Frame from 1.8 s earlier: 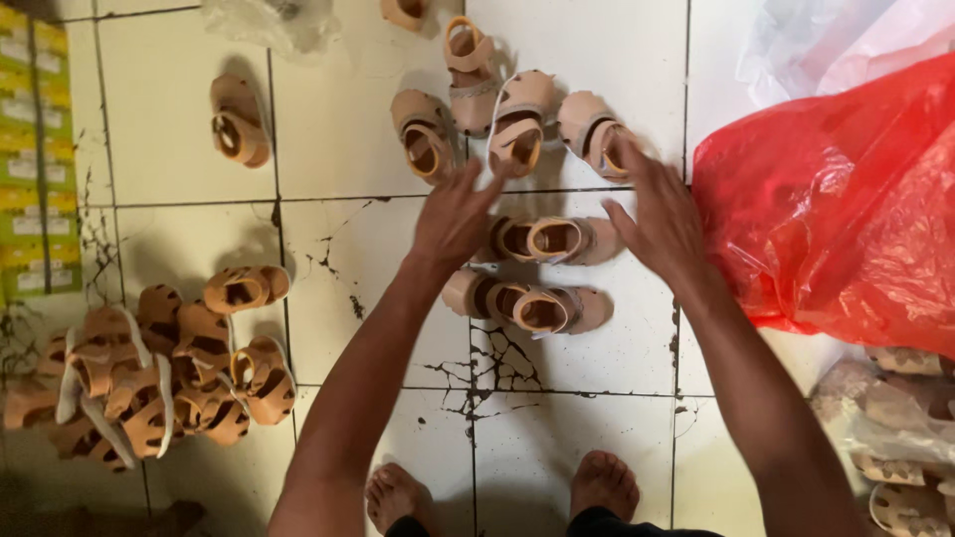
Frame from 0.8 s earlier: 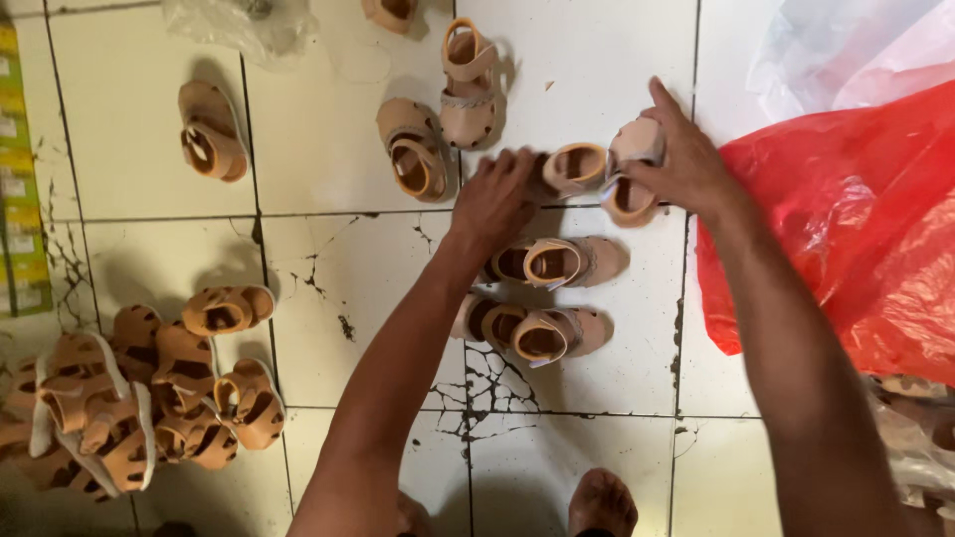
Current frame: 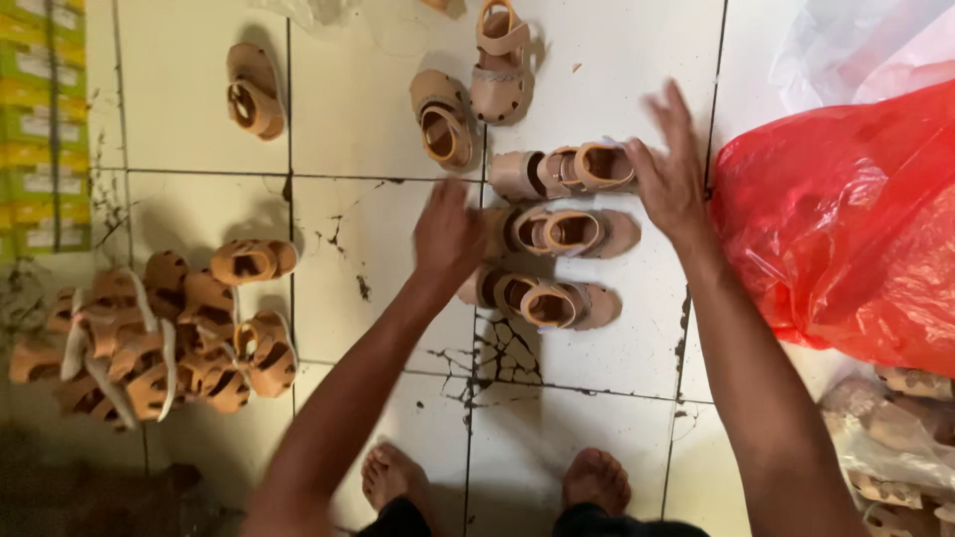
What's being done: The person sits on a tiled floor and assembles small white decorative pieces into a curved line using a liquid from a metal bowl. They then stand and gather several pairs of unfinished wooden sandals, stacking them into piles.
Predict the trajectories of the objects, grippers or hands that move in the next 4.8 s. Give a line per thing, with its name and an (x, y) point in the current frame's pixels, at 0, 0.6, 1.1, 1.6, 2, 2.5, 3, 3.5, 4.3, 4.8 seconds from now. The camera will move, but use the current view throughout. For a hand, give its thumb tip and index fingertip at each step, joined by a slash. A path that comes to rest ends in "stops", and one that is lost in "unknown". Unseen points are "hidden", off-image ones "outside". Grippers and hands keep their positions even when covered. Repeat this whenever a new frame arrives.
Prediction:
tan sandal: (442, 119) (442, 119) (452, 124) (431, 129) (429, 128) (459, 129) (539, 126) stops
tan sandal: (500, 61) (500, 61) (500, 61) (508, 93) (508, 120) (514, 128) (614, 140) stops
tan sandal: outside outside outside outside outside outside outside (465, 114) (452, 177) (431, 181)
tan sandal: (255, 91) (255, 91) (255, 91) (255, 91) (255, 91) (255, 91) (255, 91) (255, 91) (366, 154) (389, 181)
left hand: (478, 217)/(471, 176) (457, 328)/(477, 298) (421, 139)/(461, 79) (424, 172)/(396, 115) (420, 165)/(399, 110) (464, 163)/(450, 112) outside (443, 89)/(442, 92) (392, 159)/(377, 145) (387, 201)/(385, 154)
right hand: (626, 128)/(673, 65) (560, 148)/(614, 49) (478, 119)/(505, 15) (509, 140)/(536, 32) (542, 165)/(521, 75) (551, 154)/(526, 125) (638, 199)/(686, 105) (489, 194)/(525, 86) (484, 220)/(504, 125) (473, 210)/(462, 133)

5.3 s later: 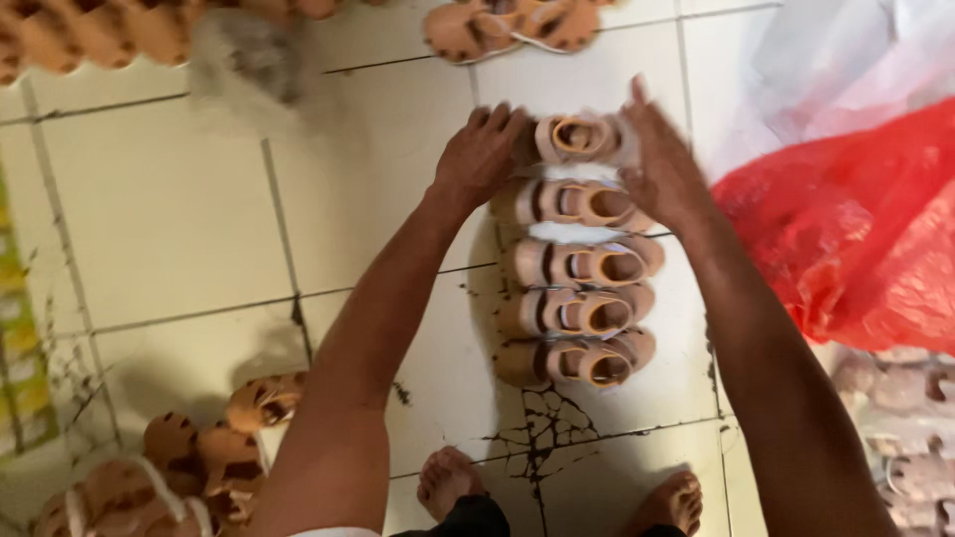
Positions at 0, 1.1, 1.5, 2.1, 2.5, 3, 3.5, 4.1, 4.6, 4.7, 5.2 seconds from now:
bunch of six tan sandals: hidden (569, 192) (564, 196) (563, 187) (558, 194) (568, 204) (563, 212) (562, 213) (604, 207) (628, 201) outside
bunch of four tan sandals: (579, 336) (563, 324) (562, 329) (568, 327) (583, 332) (658, 335) (639, 344) (634, 344) (689, 350) (734, 365) outside
left hand: (506, 166)/(520, 106) (588, 210)/(607, 163) (591, 261)/(597, 173) (561, 225)/(605, 176) (549, 219)/(595, 172) (560, 230)/(600, 184) (541, 230)/(599, 198) (545, 238)/(594, 202) (591, 233)/(651, 185) (606, 225)/(659, 176) outside
right hand: (617, 163)/(634, 61) (585, 349)/(558, 301) (577, 334)/(576, 276) (569, 343)/(538, 298) (576, 349)/(552, 299) (672, 351)/(636, 303) (642, 356)/(618, 309) (635, 356)/(611, 304) (684, 357)/(657, 292) (731, 363)/(696, 306) outside

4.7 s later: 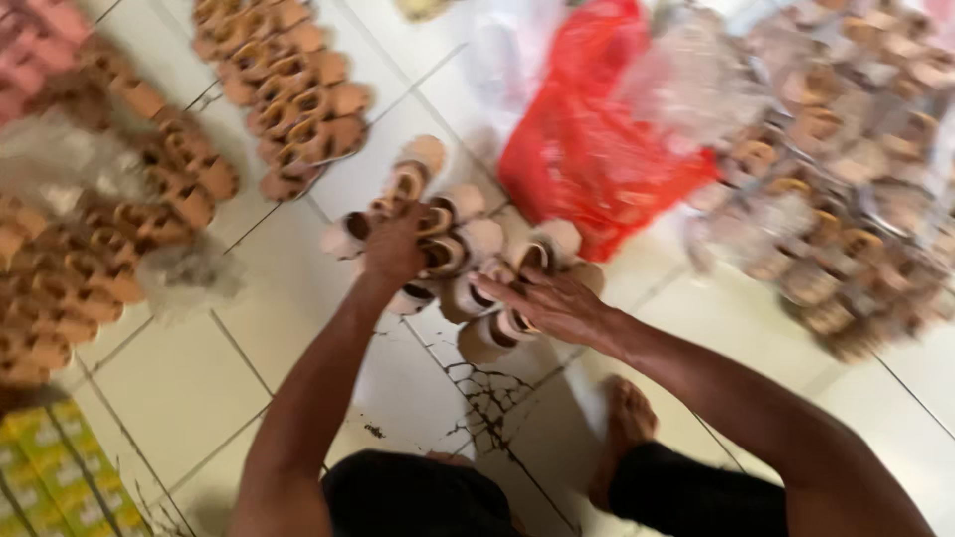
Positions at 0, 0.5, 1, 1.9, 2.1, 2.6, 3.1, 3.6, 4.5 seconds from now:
bunch of six tan sandals: (418, 227) (599, 198) outside outside outside outside outside outside outside
bunch of four tan sandals: (522, 291) (775, 402) outside hidden outside outside outside outside outside
left hand: (415, 249)/(427, 201) (566, 258)/(613, 172) outside outside outside outside outside outside outside
right hand: (537, 290)/(457, 271) (749, 427)/(771, 348) unknown

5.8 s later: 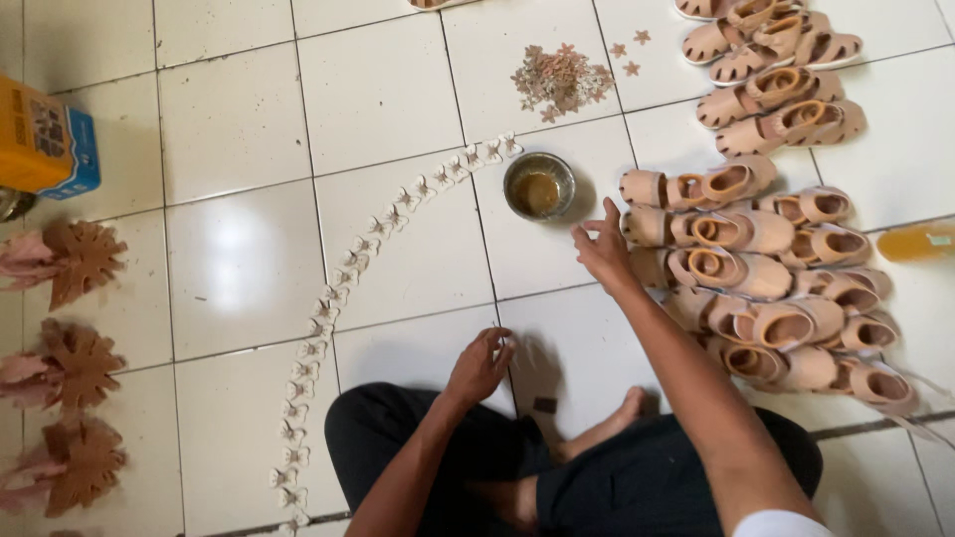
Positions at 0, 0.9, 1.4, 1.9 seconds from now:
small metal bowl: (539, 186) (539, 186) (550, 290) (522, 276)
bottle of amber liquid with teal cap: (916, 242) (916, 242) (938, 246) (892, 273)
left hand: (518, 340)/(512, 326) (540, 376)/(505, 308) (557, 339)/(503, 265) (544, 318)/(479, 250)
right hand: (563, 215)/(608, 178) (857, 269)/(924, 258) (909, 225)/outside (888, 288)/(939, 251)

